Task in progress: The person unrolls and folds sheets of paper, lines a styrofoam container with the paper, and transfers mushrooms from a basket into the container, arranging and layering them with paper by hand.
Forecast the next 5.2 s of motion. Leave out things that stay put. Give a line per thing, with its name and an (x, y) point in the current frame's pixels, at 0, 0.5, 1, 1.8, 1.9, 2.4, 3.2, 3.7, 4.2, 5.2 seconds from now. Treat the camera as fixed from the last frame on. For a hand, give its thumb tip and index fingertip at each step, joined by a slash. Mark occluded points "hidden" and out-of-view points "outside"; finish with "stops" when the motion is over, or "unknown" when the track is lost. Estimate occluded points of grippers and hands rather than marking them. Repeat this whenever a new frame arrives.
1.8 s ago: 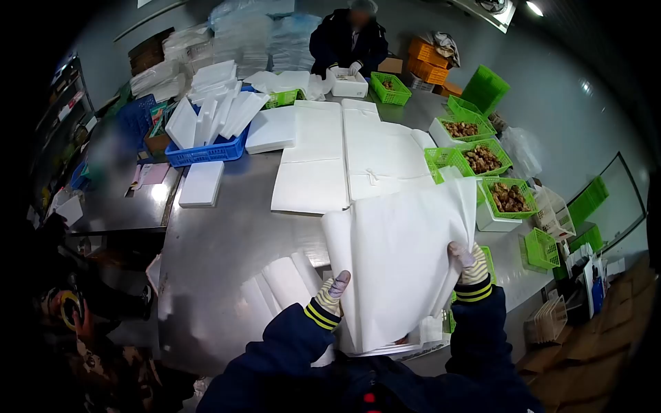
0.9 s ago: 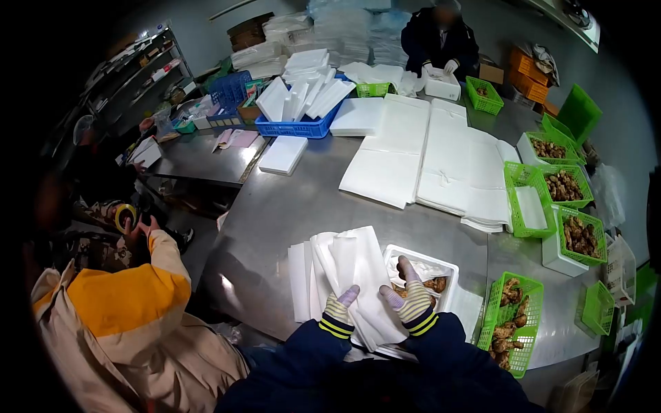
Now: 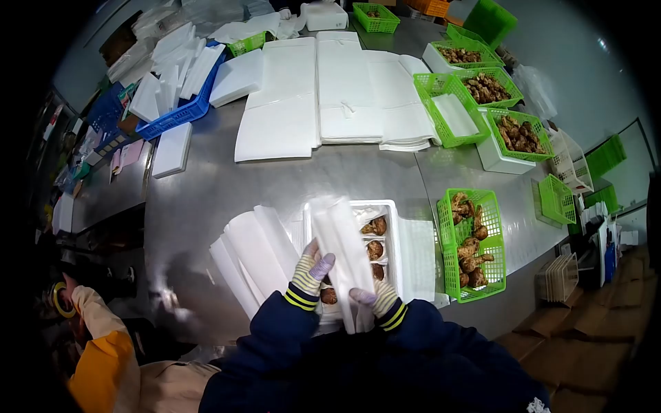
thin white paper sheet: (344, 258) (355, 262) (358, 264) (317, 247) stops
thin white paper sheet: (260, 248) (260, 248) (260, 248) (260, 248) (260, 248) (256, 255) (226, 224) (235, 223) (324, 167) (323, 253)
left hand: (328, 256)/(324, 240) (365, 245)/(356, 217) (363, 244)/(356, 218) (252, 279)/(227, 273) (250, 282)/(230, 280) (227, 280)/(229, 280) (237, 218)/(239, 192) (215, 250)/(221, 240) (229, 223)/(277, 192) (317, 262)/(321, 247)
right hand: (350, 292)/(345, 277) (347, 280)/(358, 270) (346, 332)/(341, 312) (302, 275)/(294, 244) (279, 263)/(273, 224) (274, 227)/(272, 197) (237, 192)/(252, 157) (227, 178)/(234, 114) (416, 102)/(402, 62) (326, 296)/(336, 261)

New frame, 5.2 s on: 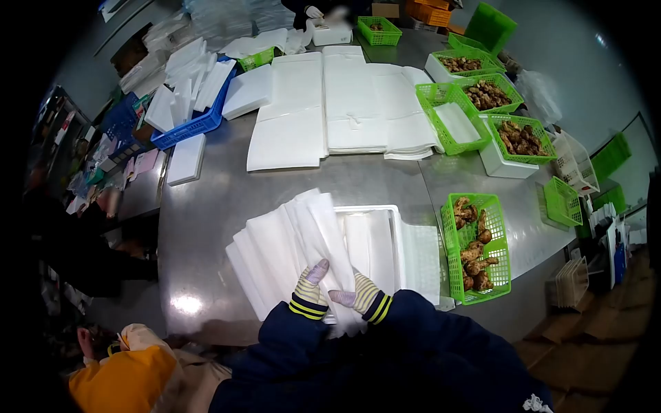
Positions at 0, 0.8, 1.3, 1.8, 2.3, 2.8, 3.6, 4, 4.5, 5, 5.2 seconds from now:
thin white paper sheet: (328, 253) (355, 285) (357, 263) (363, 267) (360, 263) stops
left hand: (321, 260)/(327, 248) (356, 343)/(356, 342) (355, 262)/(337, 237) (370, 265)/(366, 241) (368, 259)/(365, 238) (372, 260)/(376, 238) (352, 299)/(348, 293) (361, 307)/(363, 296) (312, 292)/(314, 282) (322, 278)/(321, 263) (326, 259)/(320, 240)
right hand: (330, 293)/(341, 262) (365, 323)/(355, 308) (358, 297)/(361, 294) (363, 303)/(372, 279) (357, 306)/(355, 294) (356, 314)/(353, 296) (358, 272)/(353, 249) (352, 258)/(346, 235) (370, 271)/(365, 250) (360, 274)/(356, 256) (381, 236)/(377, 223)

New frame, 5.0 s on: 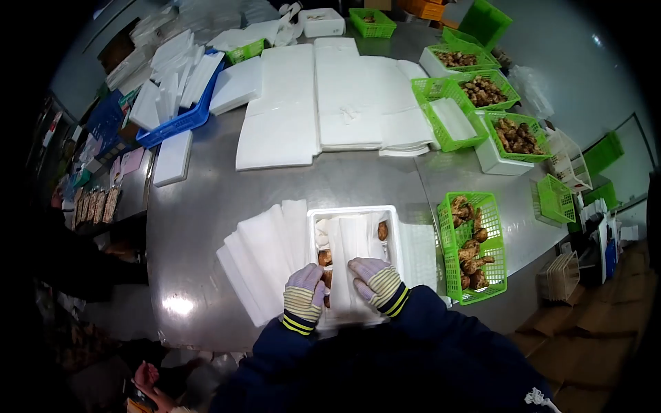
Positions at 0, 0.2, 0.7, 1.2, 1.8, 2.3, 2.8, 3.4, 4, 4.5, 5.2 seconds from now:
long white paper towel strip: (344, 95) (344, 95) (344, 95) (338, 99) (345, 175) (361, 153) (362, 174) (344, 202) (345, 221) stops
left hand: (320, 284)/(319, 268) (323, 263)/(317, 243) (298, 263)/(293, 247) (298, 261)/(292, 246) (325, 275)/(304, 222) (326, 233)/(324, 227) (310, 246)/(319, 242) (327, 304)/(332, 299) (327, 320)/(331, 316) (368, 326)/(376, 310) (365, 325)/(376, 310)
right hand: (360, 279)/(355, 261) (381, 240)/(376, 226) (364, 144)/(364, 135) (345, 140)/(346, 136) (365, 253)/(348, 257) (425, 251)/(408, 221) (430, 233)/(411, 235) (394, 292)/(390, 286) (391, 314)/(388, 311) (381, 330)/(386, 313) (476, 275)/(483, 258)

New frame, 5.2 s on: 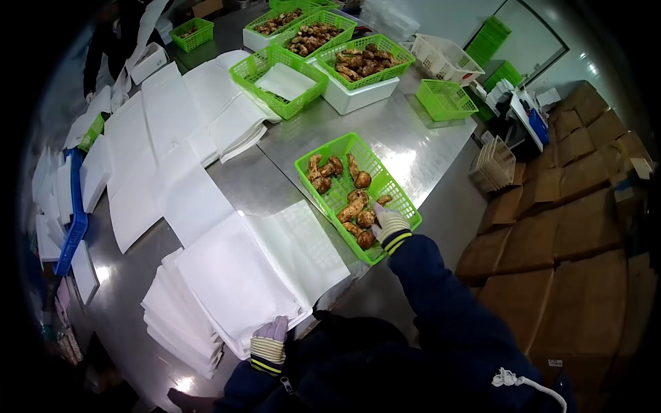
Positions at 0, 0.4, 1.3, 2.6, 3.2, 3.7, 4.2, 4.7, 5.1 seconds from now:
thick brown mushroom: (353, 205) (336, 203) (273, 313) (267, 315) (325, 242) (368, 192) (377, 206) (367, 206) (357, 207)
brown mushroom with round cap: (360, 236) (360, 236) (360, 236) (360, 236) (360, 236) (360, 236) (360, 236) (325, 258) (285, 281)
left hand: (284, 336)/(284, 318) (272, 337)/(265, 326) (268, 324)/(264, 309) (265, 329)/(257, 310) (254, 345)/(248, 336) (225, 338)/(221, 332) (239, 337)/(229, 327) (227, 337)/(221, 327) (215, 346)/(205, 338)
right hand: (374, 226)/(373, 205) (331, 222)/(330, 195) (290, 311)/(274, 299) (286, 319)/(269, 295) (318, 264)/(324, 229) (364, 214)/(370, 187) (374, 206)/(364, 201) (350, 225)/(346, 218) (299, 269)/(296, 248)

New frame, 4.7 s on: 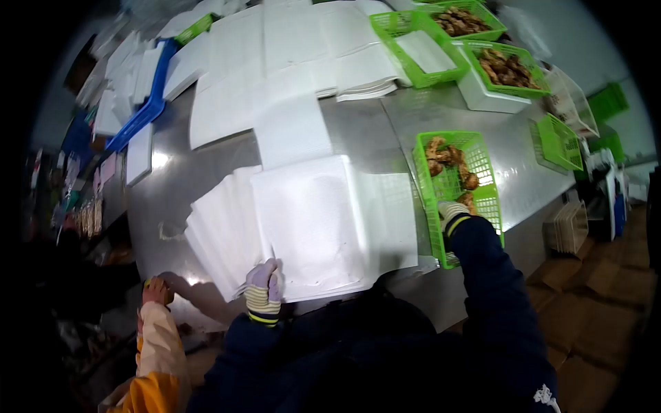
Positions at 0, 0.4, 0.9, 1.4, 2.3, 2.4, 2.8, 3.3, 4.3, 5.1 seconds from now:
brown mushroom with round cap: (414, 243) (372, 251) (294, 282) (298, 282) (293, 284) stops
left hand: (274, 276)/(272, 264) (256, 280)/(250, 267) (290, 291)/(277, 269) (292, 288)/(285, 269) (292, 291)/(266, 259) (282, 275)/(256, 244) (275, 240)/(263, 212) (264, 244)/(263, 223) (295, 294)/(286, 264) (303, 293)/(288, 265)
right hand: (438, 219)/(437, 210) (390, 244)/(395, 221) (319, 281)/(321, 269) (324, 283)/(312, 271) (335, 229)/(338, 218) (340, 232)/(338, 220) (347, 245)/(338, 235) (343, 261)/(347, 227) (340, 279)/(335, 250) (462, 219)/(480, 206)

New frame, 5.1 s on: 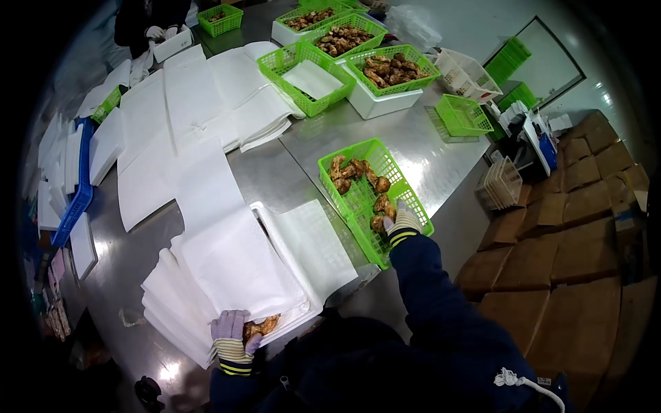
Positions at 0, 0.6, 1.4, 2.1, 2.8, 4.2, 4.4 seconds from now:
long white paper towel strip: (225, 232) (221, 241) (221, 241) (221, 241) (224, 240) (226, 250) (229, 248)
thick brown mushroom: (384, 205) (275, 275) (272, 301) (274, 299) (269, 305) stops
left hand: (263, 334)/(242, 314) (298, 314)/(272, 286) (265, 319)/(256, 297) (279, 315)/(273, 295) (233, 310)/(197, 293) (263, 329)/(243, 309) (264, 329)/(244, 308)
right hand: (384, 220)/(397, 202) (280, 286)/(284, 258) (296, 301)/(272, 282) (301, 301)/(281, 283) (255, 240)/(259, 227) (280, 310)/(269, 288) (281, 311)/(272, 289)

